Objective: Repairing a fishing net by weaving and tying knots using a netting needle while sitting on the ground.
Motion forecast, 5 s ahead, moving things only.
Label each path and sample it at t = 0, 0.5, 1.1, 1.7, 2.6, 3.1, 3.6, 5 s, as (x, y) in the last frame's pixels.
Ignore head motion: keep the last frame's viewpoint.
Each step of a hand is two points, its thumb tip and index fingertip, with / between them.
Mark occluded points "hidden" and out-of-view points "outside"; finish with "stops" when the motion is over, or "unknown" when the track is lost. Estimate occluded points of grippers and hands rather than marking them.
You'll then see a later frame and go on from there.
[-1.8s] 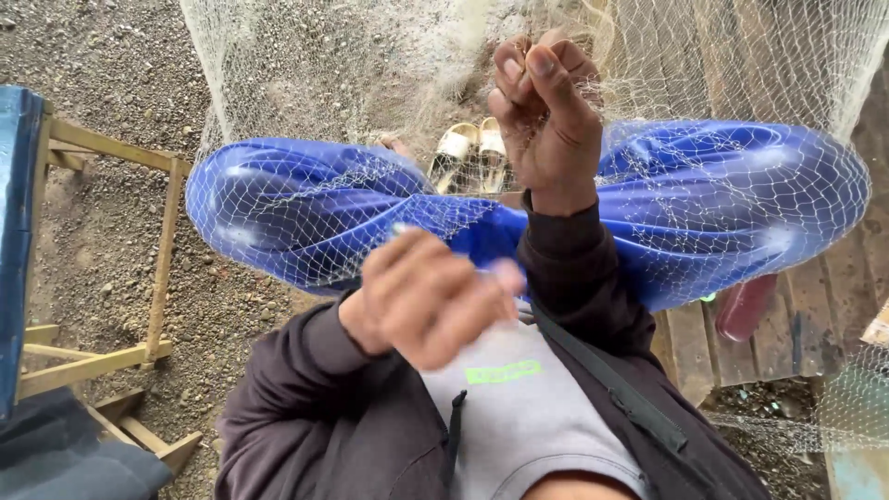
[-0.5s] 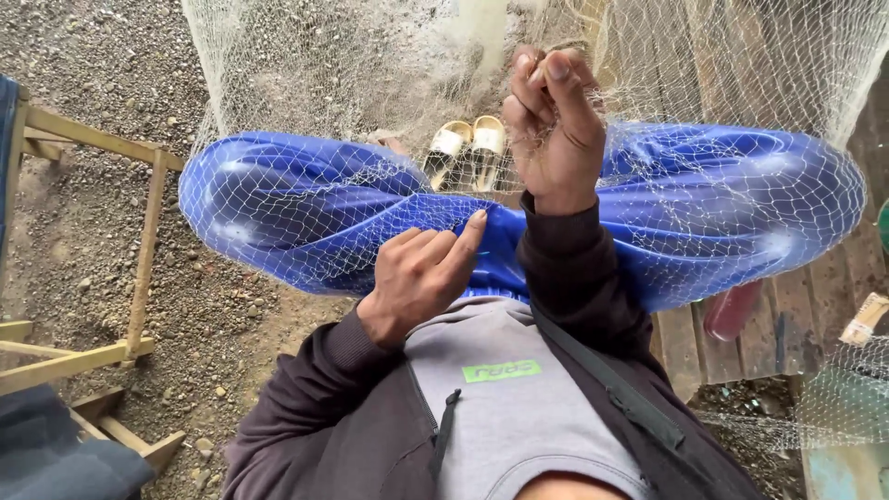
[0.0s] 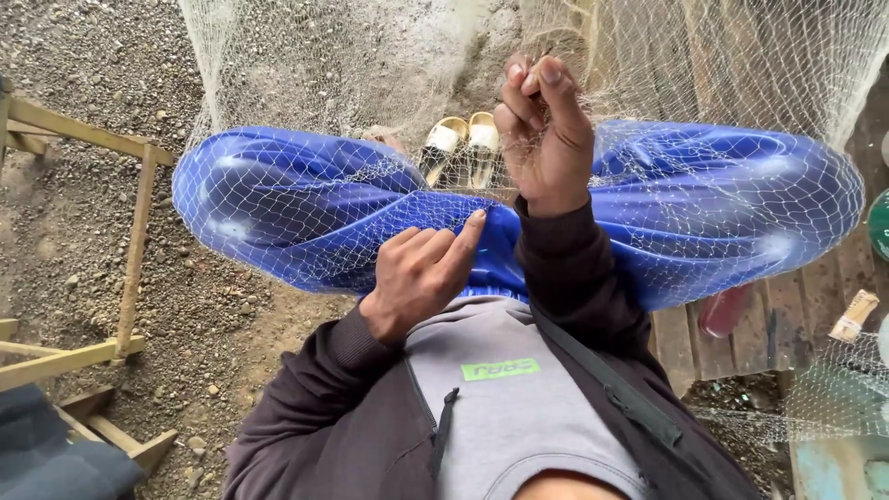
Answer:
blue netting needle: hidden hidden (269, 200) (336, 237) (521, 84) (504, 25) (522, 48) (565, 85)
white mesh fishing net: (608, 100) (609, 100) (629, 97) (647, 93) (633, 96) (629, 96) (622, 101) (621, 104)
left hand: (469, 234)/(482, 207) (460, 233)/(471, 205) (311, 199)/(288, 184) (407, 207)/(405, 225) (490, 72)/(489, 69) (501, 4)/(510, 5) (517, 15)/(497, 19) (589, 76)/(582, 57)
right hand: (552, 79)/(536, 94) (553, 77)/(543, 93) (578, 67)/(569, 83) (606, 61)/(598, 64) (581, 75)/(569, 94) (573, 71)/(564, 83) (559, 72)/(548, 75) (569, 103)/(553, 98)

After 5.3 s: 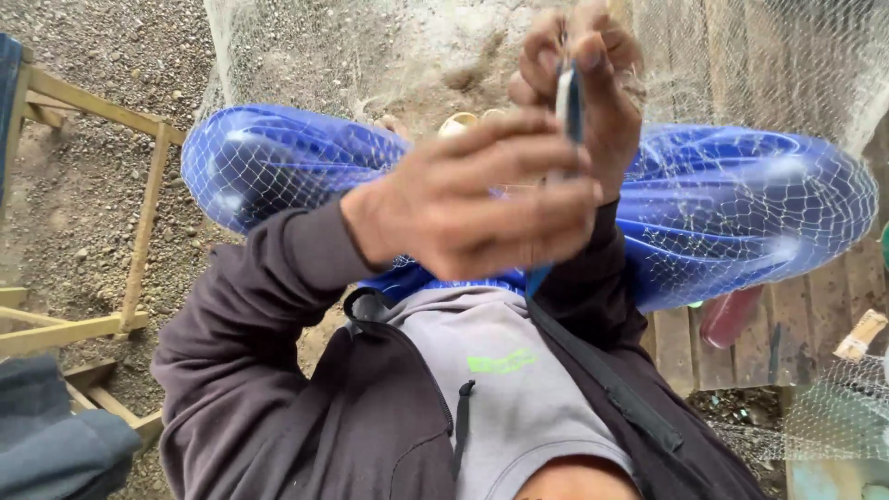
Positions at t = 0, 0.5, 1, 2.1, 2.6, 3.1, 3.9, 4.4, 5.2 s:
blue netting needle: (565, 139) (491, 64) (506, 91) (506, 71) (522, 146) outside (334, 272) (418, 307) (441, 260)
white mesh fishing net: (649, 90) (638, 87) (638, 90) (632, 89) (657, 87) (633, 86) (623, 90) (608, 101) (658, 76)
left hand: (585, 224)/(593, 220) (480, 26)/(452, 64) (494, 49)/(502, 45) (544, 90)/(538, 65) (541, 166)/(550, 156) (496, 48)/(497, 24) (371, 215)/(382, 230) (416, 255)/(438, 238) (478, 179)/(492, 154)
right hand: (591, 61)/(575, 64) (581, 43)/(561, 68) (581, 41)/(558, 66) (561, 52)/(544, 66) (595, 46)/(577, 48) (571, 45)/(556, 45) (558, 61)/(558, 80) (534, 91)/(531, 114) (604, 27)/outside

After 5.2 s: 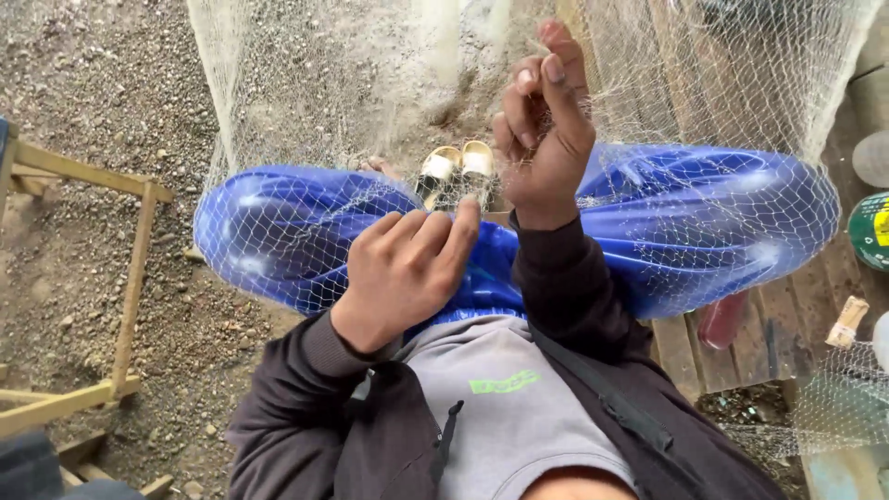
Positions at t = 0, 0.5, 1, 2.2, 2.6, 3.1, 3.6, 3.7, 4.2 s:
blue netting needle: (431, 292) (442, 260) (444, 266) (445, 262) (449, 261) (430, 264) (442, 267) stops
white mesh fishing net: (607, 111) (618, 109) (607, 116) (609, 115) (607, 109) (594, 120) (586, 119) stops
left hand: (457, 214)/(468, 191) (429, 240)/(463, 192) (435, 242)/(462, 194) (437, 234)/(461, 189) (441, 239)/(467, 188) (428, 239)/(451, 196) stops
right hand: (555, 73)/(551, 34) (576, 60)/(548, 42) (526, 84)/(512, 79) (565, 86)/(541, 62) (544, 64)/(520, 39) (527, 93)/(518, 95) (518, 96)/(512, 84) (524, 96)/(504, 62) (509, 83)/(494, 75)

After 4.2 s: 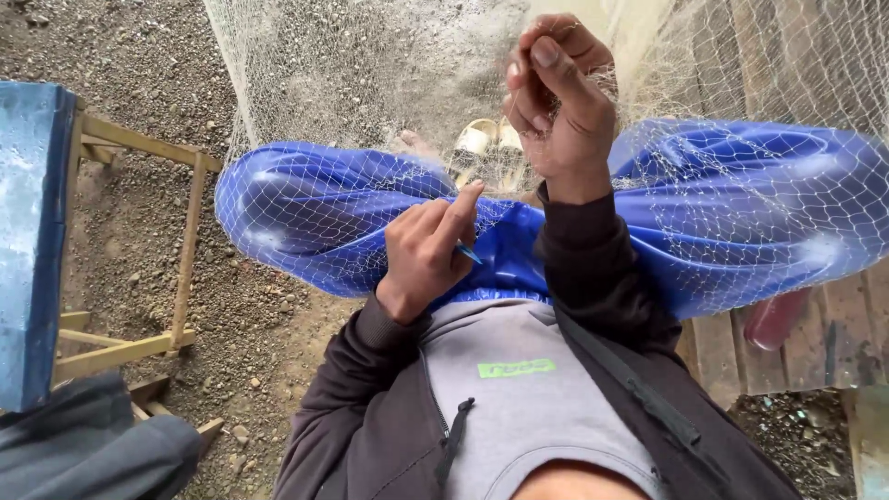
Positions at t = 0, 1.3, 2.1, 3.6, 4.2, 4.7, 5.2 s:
blue netting needle: (465, 251) (428, 258) (507, 92) (512, 48) (372, 290) (473, 207) (477, 192)
left hand: (460, 219)/(480, 181) (429, 216)/(441, 183) (499, 98)/(505, 71) (477, 81)/(496, 39) (445, 220)/(465, 205) (456, 190)/(467, 145) (465, 175)/(471, 134)
right hand: (545, 53)/(528, 44) (545, 46)/(531, 45) (558, 41)/(552, 42) (541, 61)/(540, 54) (556, 53)/(544, 44) (565, 69)/(558, 69) (557, 60)/(546, 75)

